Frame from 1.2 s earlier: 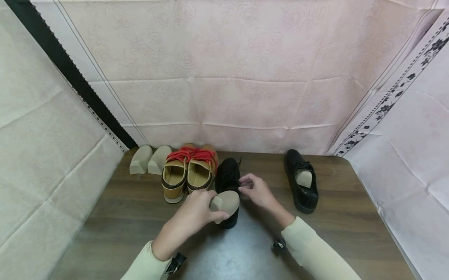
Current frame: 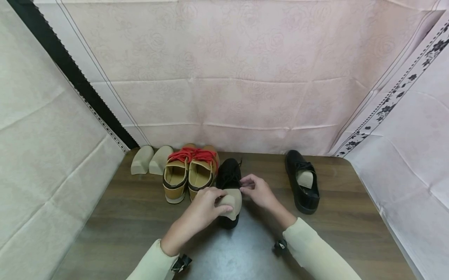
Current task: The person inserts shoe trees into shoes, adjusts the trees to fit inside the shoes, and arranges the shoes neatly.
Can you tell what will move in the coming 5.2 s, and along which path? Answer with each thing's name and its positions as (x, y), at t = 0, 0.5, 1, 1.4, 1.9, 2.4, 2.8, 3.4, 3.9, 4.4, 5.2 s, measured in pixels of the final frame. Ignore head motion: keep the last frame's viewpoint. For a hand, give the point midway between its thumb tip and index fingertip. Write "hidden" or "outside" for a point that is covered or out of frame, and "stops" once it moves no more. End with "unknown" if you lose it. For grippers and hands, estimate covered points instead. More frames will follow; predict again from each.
beige shoe tree: (232, 202) (232, 200) (233, 197) (233, 195) (233, 194) (233, 193) (232, 193) stops
left hand: (229, 200) (231, 197) (231, 194) (230, 192) (230, 191) (229, 191) (227, 191) (227, 187) (226, 184) (227, 181) (225, 179)

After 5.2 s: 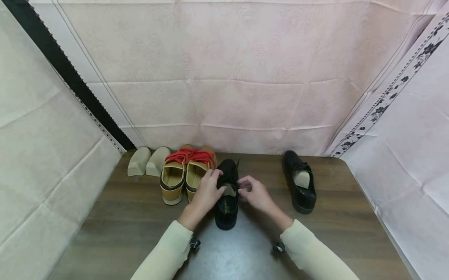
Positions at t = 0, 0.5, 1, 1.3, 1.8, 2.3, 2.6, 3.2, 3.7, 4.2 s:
beige shoe tree: (229, 191) (278, 176) stops
black lace-up shoe: (227, 194) (226, 194) (225, 194) (225, 195) (227, 194) (238, 193) (246, 192) (262, 187) (261, 186) (267, 180)
left hand: (223, 180) (216, 177) (208, 175) (202, 174) (206, 181) (215, 184) (221, 184) (226, 184) (225, 185) (222, 185)
right hand: (236, 187) (229, 188) (225, 176) (221, 175) (224, 177) (235, 177) (243, 176) (260, 170) (259, 176) (267, 171)

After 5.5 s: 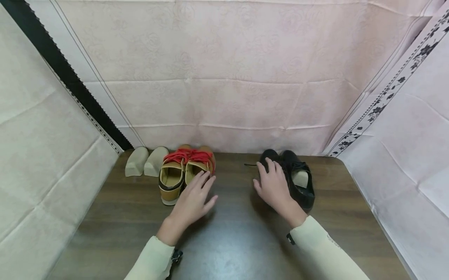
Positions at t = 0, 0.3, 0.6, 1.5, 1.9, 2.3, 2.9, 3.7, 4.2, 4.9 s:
tan shoe with red laces: (199, 169) (199, 169) (199, 169) (198, 175) (198, 175) (201, 176) (202, 176) (206, 179) (224, 186) (241, 197)
left hand: (214, 186) (205, 184) (196, 182) (174, 176) (163, 172) (159, 171) (155, 173) (152, 174) (154, 173) (150, 173)
right hand: (255, 171) (238, 172) (226, 173) (206, 174) (207, 175) (211, 174) (211, 172) (216, 177) (236, 180) (253, 194)

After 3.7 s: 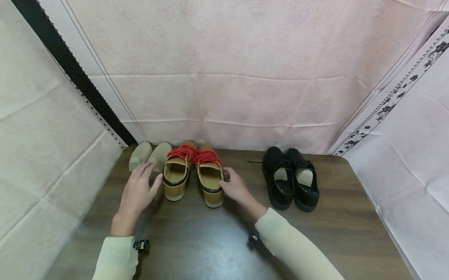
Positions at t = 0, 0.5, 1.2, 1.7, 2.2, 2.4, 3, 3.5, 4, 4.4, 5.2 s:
tan shoe with red laces: (210, 177) (227, 184) (244, 194) stops
beige shoe tree: (161, 156) (161, 156) (161, 156) (161, 156) (161, 156) (161, 155) (162, 155) (161, 153) (157, 149) (158, 149) (180, 157)
left hand: (156, 170) (157, 169) (154, 169) (151, 159) (153, 157) (154, 157) (154, 158) (152, 156) (147, 152) (146, 152) (167, 160)
right hand: (219, 174) (240, 178) (257, 192) stops

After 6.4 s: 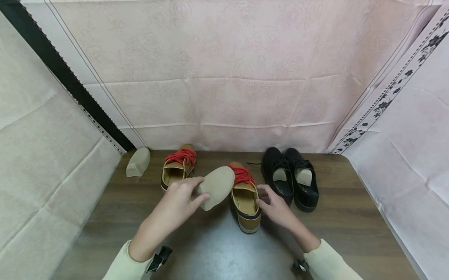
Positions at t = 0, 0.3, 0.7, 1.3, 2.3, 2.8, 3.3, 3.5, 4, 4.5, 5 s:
beige shoe tree: (215, 187) (223, 194) (230, 203) (236, 210) (245, 206) (248, 206) (248, 204) (248, 203) (249, 201) stops
left hand: (206, 187) (212, 193) (221, 201) (229, 208) (243, 201) (246, 199) (244, 197) stops

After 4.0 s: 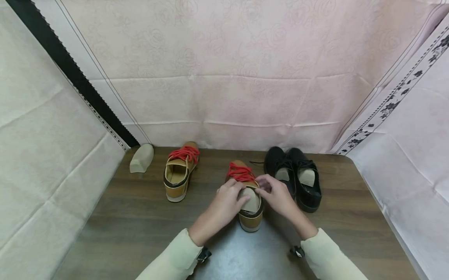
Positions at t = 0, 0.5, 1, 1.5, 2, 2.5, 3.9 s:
beige shoe tree: (250, 200) (250, 198) (248, 199) (247, 200) (247, 199) (247, 198) (244, 187)
left hand: (247, 193) (245, 193) (245, 195) (242, 189) (243, 189) (244, 188) (228, 178)

